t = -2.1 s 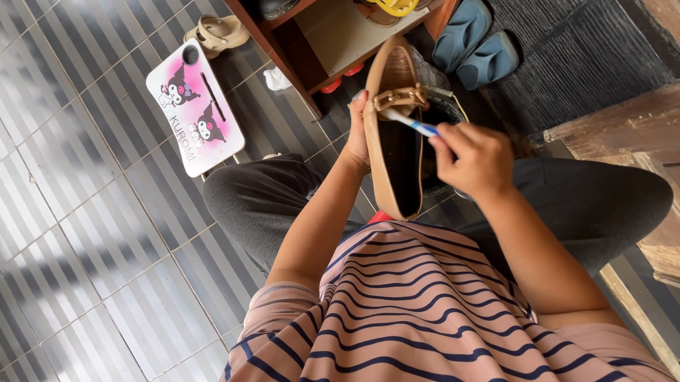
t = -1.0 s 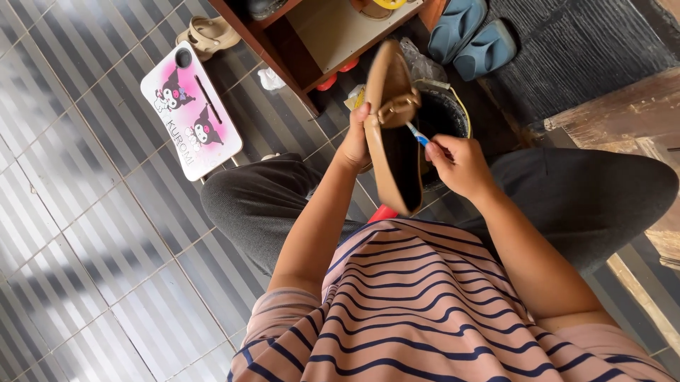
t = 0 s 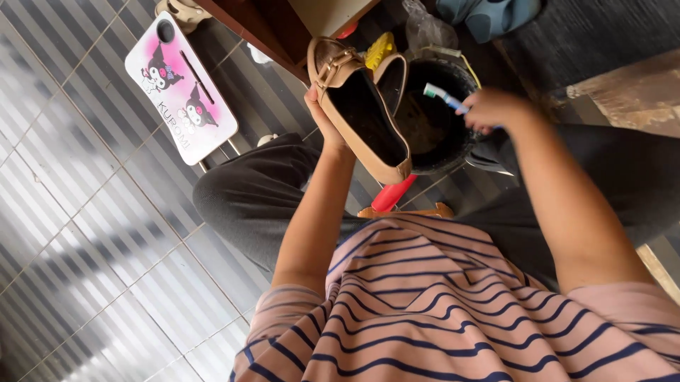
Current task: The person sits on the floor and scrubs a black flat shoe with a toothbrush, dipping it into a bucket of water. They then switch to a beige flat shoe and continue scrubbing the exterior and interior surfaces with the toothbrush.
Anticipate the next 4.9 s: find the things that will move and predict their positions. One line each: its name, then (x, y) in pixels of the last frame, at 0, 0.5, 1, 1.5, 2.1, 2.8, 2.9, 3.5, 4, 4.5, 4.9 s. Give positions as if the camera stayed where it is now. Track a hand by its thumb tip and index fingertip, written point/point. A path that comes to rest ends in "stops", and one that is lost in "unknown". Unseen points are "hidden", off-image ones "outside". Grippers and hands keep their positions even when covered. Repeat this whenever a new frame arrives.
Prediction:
beige loafer with buckle: (358, 108) (355, 68) (362, 78) (372, 65) (370, 73) (394, 76) (388, 80) (395, 76) (386, 75) (388, 84) (408, 65)
blue and white toothbrush: (452, 102) (445, 103) (439, 104) (508, 79) (418, 108) (420, 108) (417, 141) (425, 99) (423, 137) (450, 67) (482, 30)
left hand: (322, 88)/(354, 69) (316, 51)/(337, 41) (316, 45)/(354, 36) (325, 34)/(373, 26) (318, 35)/(371, 24) (352, 41)/(397, 25) (354, 50)/(389, 51) (357, 39)/(398, 33) (353, 48)/(384, 29) (339, 59)/(374, 49) (406, 121)/(406, 91)
right hand: (472, 121)/(455, 115) (448, 135)/(446, 137) (454, 113)/(456, 117) (534, 113)/(532, 97) (458, 134)/(445, 121) (479, 123)/(442, 114) (478, 145)/(440, 142) (491, 114)/(447, 110) (482, 138)/(444, 135) (432, 120)/(445, 110) (454, 82)/(455, 85)

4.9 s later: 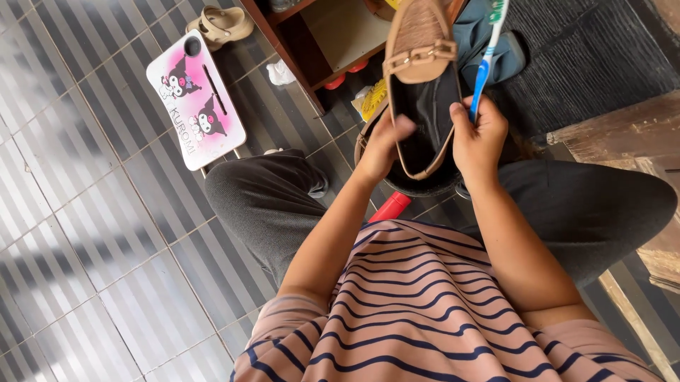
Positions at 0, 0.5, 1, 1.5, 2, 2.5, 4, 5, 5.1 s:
beige loafer with buckle: (422, 85) (416, 82) (418, 83) (442, 88) (451, 94) (453, 93) (459, 97) (439, 100) (432, 99)
blue and white toothbrush: (484, 64) (460, 115) (448, 134) (435, 151) (435, 147) (445, 124) (447, 141) (440, 125) (430, 143)
left hand: (418, 129)/(418, 106) (402, 121)/(401, 91) (397, 115)/(399, 90) (411, 122)/(417, 95) (410, 120)/(425, 95) (410, 109)/(427, 97) (424, 123)/(435, 92) (398, 115)/(413, 113) (394, 111)/(421, 124)
right hand: (459, 105)/(459, 107) (485, 133)/(482, 121) (492, 144)/(472, 138) (481, 157)/(457, 148) (483, 146)/(452, 138) (505, 134)/(465, 116) (500, 154)/(465, 132) (490, 131)/(458, 120) (471, 151)/(447, 140)

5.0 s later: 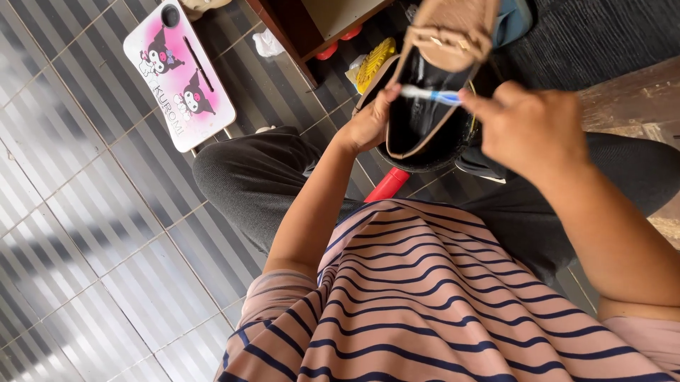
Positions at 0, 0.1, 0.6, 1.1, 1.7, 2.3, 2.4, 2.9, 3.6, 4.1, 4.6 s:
beige loafer with buckle: (439, 68) (432, 67) (453, 69) (448, 65) (502, 63) (511, 70) (528, 87) (396, 52) (399, 57) (449, 87) (422, 97)
blue and white toothbrush: (441, 97) (430, 116) (425, 130) (451, 110) (464, 106) (470, 110) (453, 120) (488, 118) (437, 135) (427, 141) (526, 66)
left hand: (394, 87)/(410, 83) (391, 83)/(419, 95) (412, 90)/(427, 70) (423, 97)/(420, 65) (446, 105)/(440, 56) (448, 105)/(451, 53) (457, 109)/(463, 66) (382, 78)/(382, 50) (391, 96)/(377, 66) (418, 101)/(414, 78) (387, 98)/(390, 80)
right hand: (495, 101)/(460, 90) (474, 124)/(448, 112) (469, 138)/(441, 123) (497, 134)/(471, 108) (489, 121)/(471, 104) (495, 121)/(479, 106) (471, 128)/(457, 117) (517, 134)/(505, 116) (464, 153)/(452, 146) (448, 148)/(436, 142) (530, 101)/(535, 96)

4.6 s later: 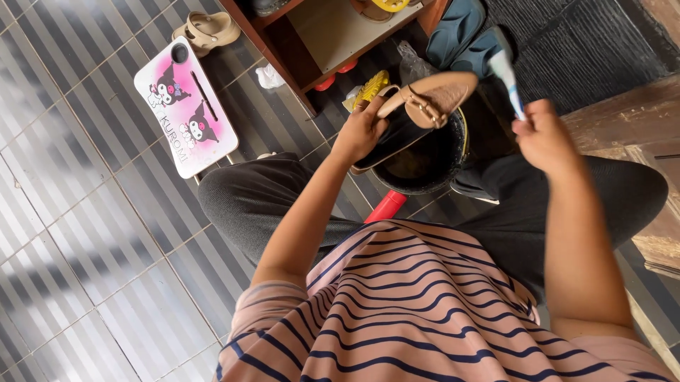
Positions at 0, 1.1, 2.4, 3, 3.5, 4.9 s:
beige loafer with buckle: (416, 119) (351, 26) hidden hidden (344, 26) (344, 26)
beige loafer with buckle: (364, 140) (364, 140) (376, 120) (371, 96) (369, 76) (374, 99)
blue and white toothbrush: (512, 90) (416, 49) (394, 123) (414, 95) (424, 147) (468, 86)
left hand: (384, 121)/(386, 104) (350, 123)/(347, 83) (339, 125)/(368, 85) (388, 130)/(391, 123) (374, 120)/(380, 110) (400, 92)/(384, 93)
right hand: (518, 122)/(522, 118) (388, 50)/(392, 58) (382, 148)/(389, 131) (396, 119)/(410, 97) (428, 163)/(430, 158) (480, 110)/(467, 110)

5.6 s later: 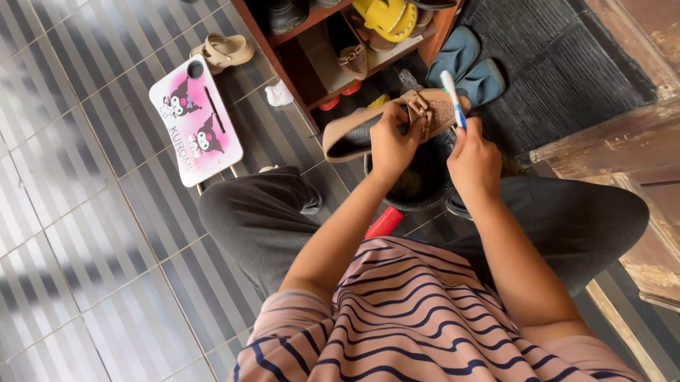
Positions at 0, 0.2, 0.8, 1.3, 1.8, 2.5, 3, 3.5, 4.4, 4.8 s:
beige loafer with buckle: (393, 124) (396, 125) (384, 118) (383, 121) (379, 113) (389, 134) (406, 156) (414, 153) (399, 109) (381, 111)
blue and white toothbrush: (457, 106) (439, 114) (439, 132) (449, 117) (431, 150) (427, 146) (444, 124) (471, 89) (458, 131) (418, 146)
left hand: (423, 119)/(405, 122) (420, 116)/(404, 121) (386, 103)/(382, 106) (390, 107)/(387, 108) (368, 99)/(376, 107) (405, 197)/(405, 155) (398, 220)/(410, 178) (380, 198)/(416, 182) (391, 128)/(382, 121) (354, 97)/(370, 94)
right hand: (460, 131)/(465, 133) (445, 138)/(449, 138) (445, 153)/(452, 151) (455, 139)/(458, 140) (440, 168)/(444, 168) (440, 157)/(442, 151) (452, 141)/(456, 144) (477, 106)/(479, 101) (443, 161)/(442, 154) (432, 165)/(434, 156)

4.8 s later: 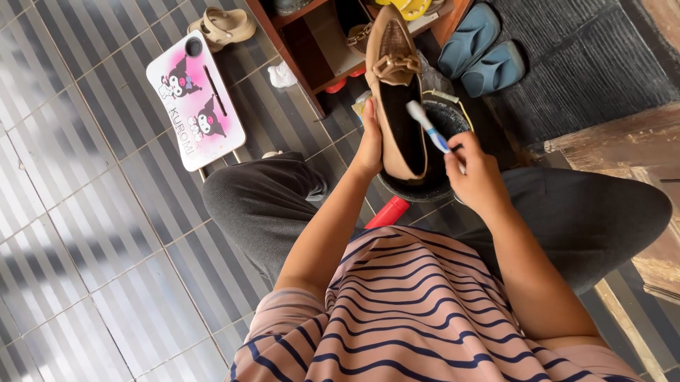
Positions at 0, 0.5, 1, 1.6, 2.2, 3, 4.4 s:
beige loafer with buckle: (396, 95) (418, 83) (396, 73) (422, 72) (421, 82) (422, 97) (423, 92)
blue and white toothbrush: (433, 134) (443, 81) (434, 99) (447, 106) (439, 128) (446, 114) (415, 160)
left hand: (368, 81)/(383, 76) (410, 79)/(403, 69) (371, 70)/(379, 61) (407, 81)/(407, 59) (412, 77)/(409, 60) (407, 90)/(413, 98) (404, 75)/(419, 80)
right hand: (449, 155)/(450, 146) (450, 109)/(450, 95) (450, 123)/(455, 127) (453, 130)/(462, 129) (452, 152)/(456, 151) (472, 132)/(456, 120) (448, 174)/(431, 166)

